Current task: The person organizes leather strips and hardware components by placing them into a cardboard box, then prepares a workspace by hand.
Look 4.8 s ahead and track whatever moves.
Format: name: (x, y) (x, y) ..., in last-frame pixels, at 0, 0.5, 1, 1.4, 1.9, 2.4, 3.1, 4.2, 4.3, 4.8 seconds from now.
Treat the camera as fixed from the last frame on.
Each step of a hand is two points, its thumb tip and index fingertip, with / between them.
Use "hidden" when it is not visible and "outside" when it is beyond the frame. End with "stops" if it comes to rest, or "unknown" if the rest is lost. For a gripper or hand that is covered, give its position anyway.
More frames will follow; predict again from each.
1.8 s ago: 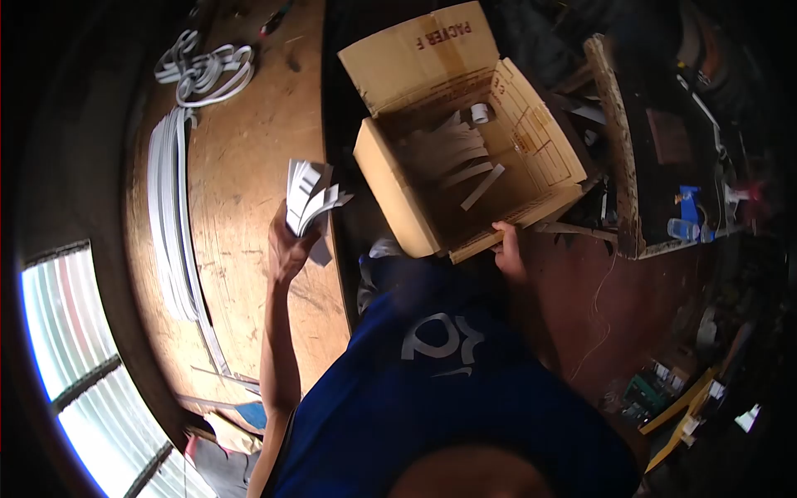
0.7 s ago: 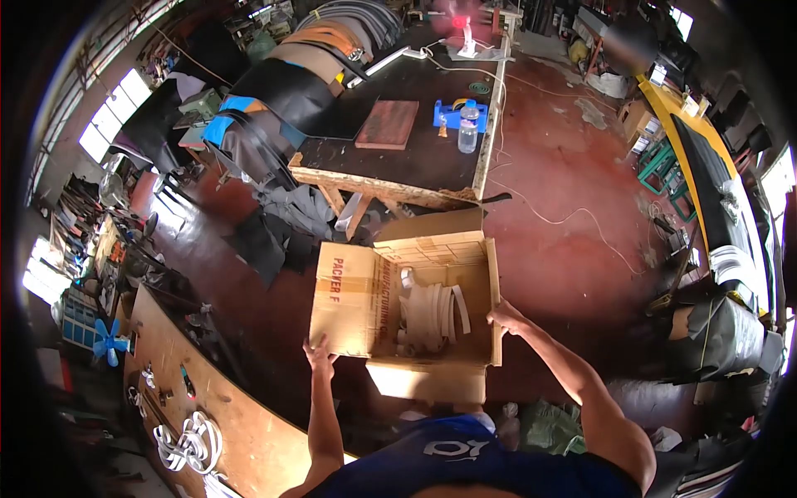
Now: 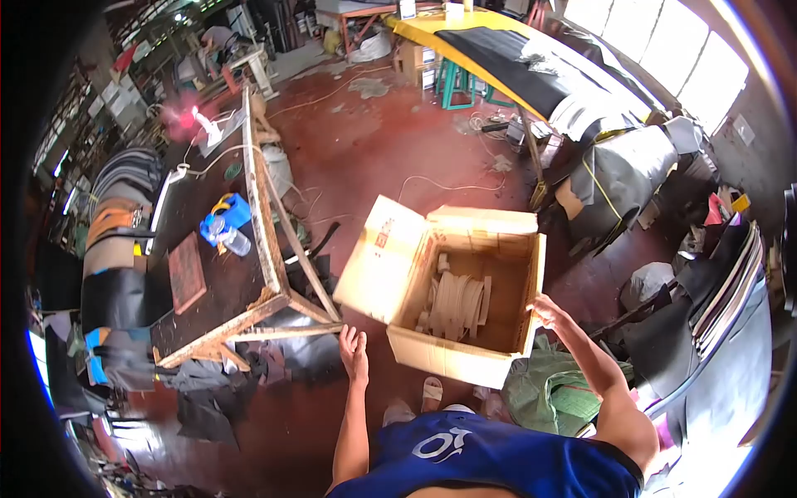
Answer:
open cardboard box: (458, 293) (466, 134) (464, 48) (470, 12) (478, 6) (486, 16) (491, 20) (491, 20) (491, 20) hidden
bunch of short white leather offcuts: (456, 305) (458, 136) (466, 49) (473, 13) (480, 5) (487, 15) (488, 16) hidden hidden hidden
left hand: (362, 336)/(348, 328) (397, 276)/(398, 278) (391, 150)/(392, 152) (394, 182)/(395, 182) (414, 110)/(415, 110) (429, 77)/(429, 79) (448, 81)/(449, 84) (548, 58)/(550, 55) (547, 58)/(550, 56) (548, 60)/(554, 61)
right hand: (526, 307)/(523, 299) (511, 159)/(511, 162) (498, 56)/(498, 60) (491, 13)/(490, 18) (496, 2)/(499, 9) (499, 14)/(499, 22) (497, 67)/(503, 72) (484, 113)/(487, 122) (488, 116)/(490, 124) (446, 127)/(442, 134)

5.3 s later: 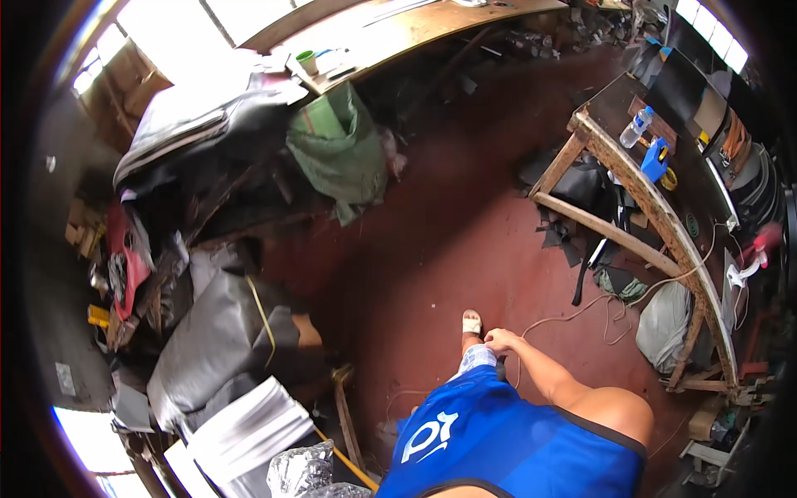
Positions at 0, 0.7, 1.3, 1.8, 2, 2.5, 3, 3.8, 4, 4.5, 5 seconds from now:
clear plastic bag of metal hardware: (305, 474) (375, 154) (451, 27) (484, 6) outside outside stops
left hand: (280, 454)/(275, 445) (350, 137)/(353, 140) (438, 6)/(439, 12) outside outside outside outside outside outside outside outside
right hand: (486, 345)/(486, 340) (521, 201)/(524, 205) (524, 138)/(523, 140) (560, 75)/(560, 77) (551, 84)/(550, 88) (559, 58)/(558, 59) (587, 44)/(587, 46) outside outside stops

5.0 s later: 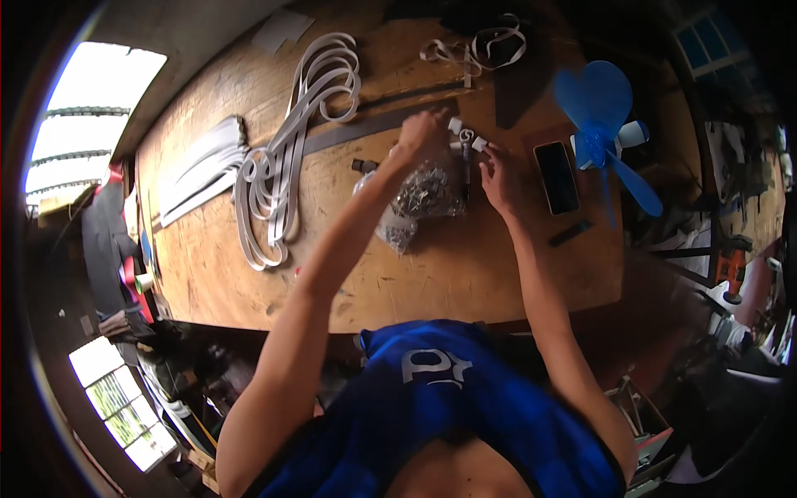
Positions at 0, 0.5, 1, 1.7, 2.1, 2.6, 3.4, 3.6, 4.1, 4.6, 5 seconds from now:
knife with red handle and blue blade: (320, 283) (320, 283) (322, 292) (296, 398) (313, 398) (322, 286) (334, 256) stops
long doubled white leather strip: hidden hidden hidden hidden hidden hidden (242, 238) (240, 235) (227, 239) (226, 252) (235, 263)
left hand: (446, 133)/(447, 115) (286, 272)/(288, 266) (309, 293)/(307, 284) (307, 403)/(305, 405) (324, 405)/(323, 405) (320, 298)/(317, 295) (258, 264)/(261, 267) (254, 264)/(257, 265) (239, 272)/(243, 268) (231, 282)/(235, 276) (241, 292)/(246, 285)
right hand: (483, 166)/(484, 150) (470, 277)/(469, 271) (453, 325)/(457, 319) (327, 289)/(320, 269) (317, 365)/(318, 362) (388, 352)/(391, 344) (256, 274)/(255, 270) (256, 273)/(256, 270) (256, 273)/(254, 268) (240, 269)/(246, 266) (239, 271)/(247, 265)

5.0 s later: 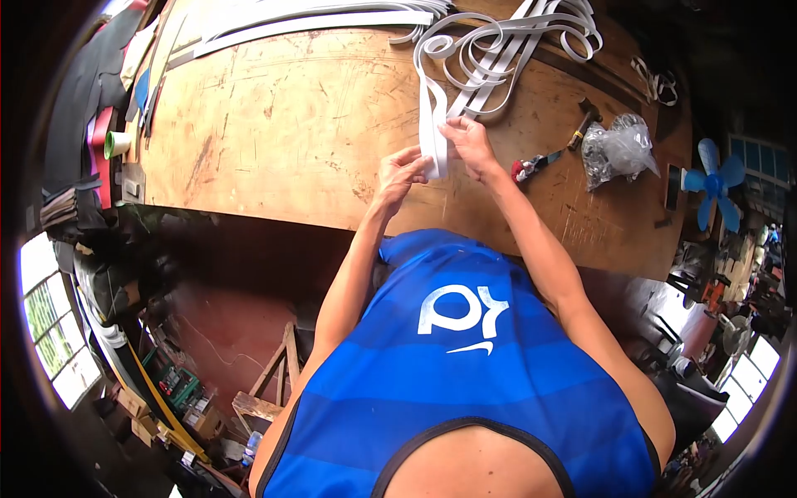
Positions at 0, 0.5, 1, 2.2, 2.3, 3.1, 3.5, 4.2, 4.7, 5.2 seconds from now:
long doubled white leather strip: (432, 112) (429, 115) (422, 99) (481, 148) (500, 152) (515, 216) (506, 213) (494, 213) (482, 211) (492, 212)
long doubled white leather strip: hidden hidden hidden (508, 38) (508, 38) (508, 38) (508, 38) (508, 38) (508, 38) (490, 30)
left hand: (428, 156)/(430, 150) (426, 164)/(428, 165) (405, 154)/(409, 153) (309, 241)/(309, 241) (311, 229)/(310, 228) (364, 190)/(367, 188) (357, 193)/(353, 190) (361, 194)/(355, 187) (359, 195)/(355, 184) (345, 180)/(341, 173)
right hand: (441, 125)/(441, 124) (433, 123)/(435, 124) (439, 92)/(414, 106) (645, 88)/(638, 80) (663, 117)/(657, 107) (624, 240)/(619, 234) (613, 234)/(615, 234) (599, 251)/(604, 253) (503, 164)/(503, 159) (458, 80)/(474, 76)

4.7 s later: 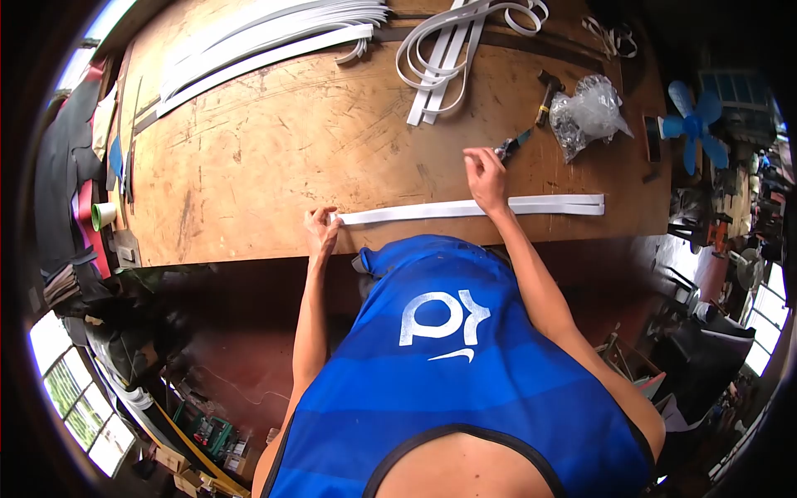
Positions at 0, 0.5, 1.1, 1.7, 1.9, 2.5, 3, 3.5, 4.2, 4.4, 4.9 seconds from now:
long doubled white leather strip: (463, 208) (473, 207) (473, 207) (473, 207) (473, 207) (473, 207) (473, 207) (473, 207) (473, 207) (473, 207) (492, 204)
long doubled white leather strip: (430, 31) (428, 25) (428, 34) (421, 37) (432, 37) (434, 78) (502, 129) (495, 219) (479, 215) (480, 215) (503, 221)
left hand: (340, 219)/(334, 209) (322, 209)/(316, 202) (367, 109)/(371, 109) (383, 117)/(388, 121) (388, 120)/(393, 128) (365, 200)/(363, 206) (337, 203)/(340, 209) (341, 221)/(341, 214) (343, 221)/(342, 212) (341, 223)/(342, 216) (350, 236)/(352, 232)
right hand: (470, 158)/(469, 153) (410, 85)/(424, 76) (370, 101)/(369, 100) (384, 85)/(375, 93) (389, 82)/(378, 91) outside (661, 71)/(659, 67) (635, 221)/(636, 218) (601, 206)/(598, 207) (597, 210)/(595, 218) (382, 245)/(380, 216)

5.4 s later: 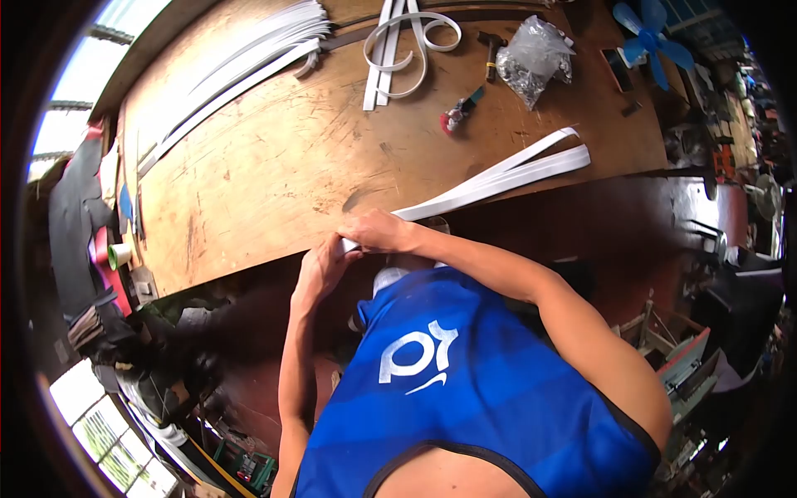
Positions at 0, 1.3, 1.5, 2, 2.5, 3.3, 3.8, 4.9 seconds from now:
long doubled white leather strip: (467, 186) (182, 458) (169, 463) (185, 470) (193, 459) (175, 444) (164, 434) (174, 414)
long doubled white leather strip: (473, 193) (181, 455) (170, 458) (182, 471) (182, 463) (173, 449) (162, 440) (167, 426)
left hand: (357, 256)/(344, 241) outside outside outside outside (208, 465)/(210, 463) (180, 445)/(181, 444) (179, 436)/(181, 434)
right hand: (356, 244)/(348, 232) (181, 392)/(190, 381) (160, 406)/(171, 402) (155, 426)/(159, 422) (154, 424)/(155, 421) (145, 436)/(143, 436) (145, 433)/(144, 434) (144, 429)/(143, 427)

